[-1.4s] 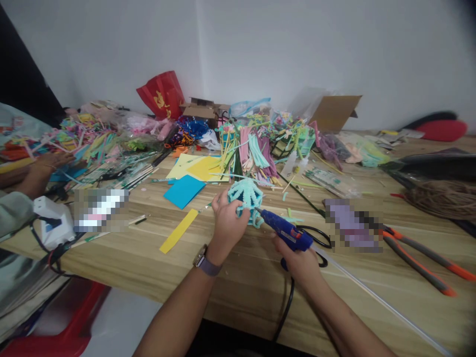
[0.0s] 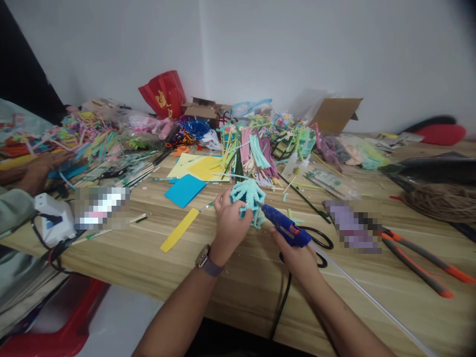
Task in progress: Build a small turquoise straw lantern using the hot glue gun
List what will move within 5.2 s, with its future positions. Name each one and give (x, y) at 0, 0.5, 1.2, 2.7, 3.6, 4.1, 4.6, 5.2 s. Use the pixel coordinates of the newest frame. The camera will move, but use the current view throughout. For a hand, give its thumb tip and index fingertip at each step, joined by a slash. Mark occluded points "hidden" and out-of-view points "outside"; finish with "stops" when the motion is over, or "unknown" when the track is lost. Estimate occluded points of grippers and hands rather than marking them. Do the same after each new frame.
blue hot glue gun: (288, 227) (288, 226) (279, 267) (277, 262) stops
turquoise lantern: (248, 200) (249, 200) (238, 195) (240, 195) (239, 195) (242, 197) stops
short turquoise pipe cleaner piece: hidden hidden (261, 222) (254, 201) (246, 197) (250, 198) hidden hidden
left hand: (247, 208)/(247, 211) (247, 208)/(248, 211) (238, 201)/(238, 200) (241, 201)/(241, 201) (244, 200)/(240, 203) (245, 204)/(243, 209) stops

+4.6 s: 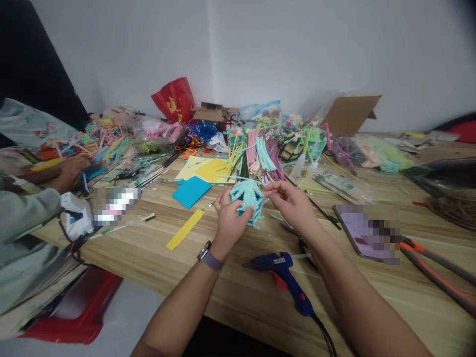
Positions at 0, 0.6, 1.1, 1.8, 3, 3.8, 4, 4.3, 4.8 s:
right hand: (266, 192)/(266, 191) (265, 188)/(278, 206) (253, 200)/(262, 196) (256, 200)/(259, 197) (254, 200)/(261, 213) (250, 203)/(256, 211) (251, 208)/(254, 212) (248, 209)/(254, 213) (250, 208)/(255, 216)

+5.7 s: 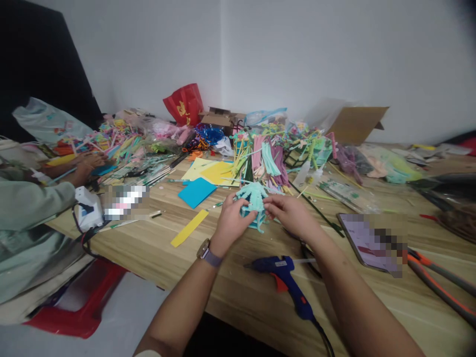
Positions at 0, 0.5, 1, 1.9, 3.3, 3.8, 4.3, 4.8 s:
turquoise lantern: (252, 204) (254, 204) (255, 204) (255, 204) (255, 204) (255, 204) (255, 204) (265, 211)
short turquoise pipe cleaner piece: hidden hidden hidden (274, 213) (270, 222) (267, 216) (265, 209) (267, 203)
left hand: (254, 213)/(250, 207) (258, 212)/(254, 204) (240, 197)/(240, 198) (275, 217)/(273, 217) (276, 227)/(269, 231) (267, 220)/(264, 229) (265, 212)/(261, 213) (259, 208)/(261, 210)
right hand: (265, 207)/(263, 212) (337, 183)/(332, 196) (307, 231)/(300, 228) (271, 216)/(276, 217) (274, 221)/(279, 220) (267, 208)/(266, 203) (267, 205)/(270, 207) (268, 203)/(274, 200)

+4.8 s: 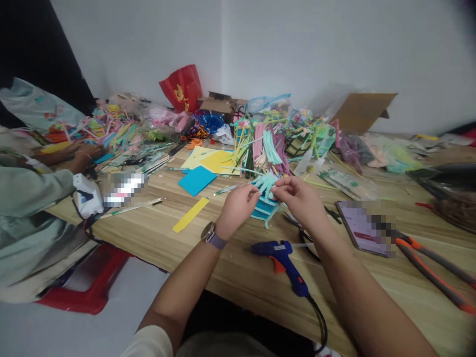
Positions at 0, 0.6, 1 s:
left hand: (259, 194)/(261, 196) (272, 199)/(266, 203) (269, 197)/(265, 203)
right hand: (269, 188)/(274, 186) (272, 189)/(271, 192) (281, 187)/(278, 186)

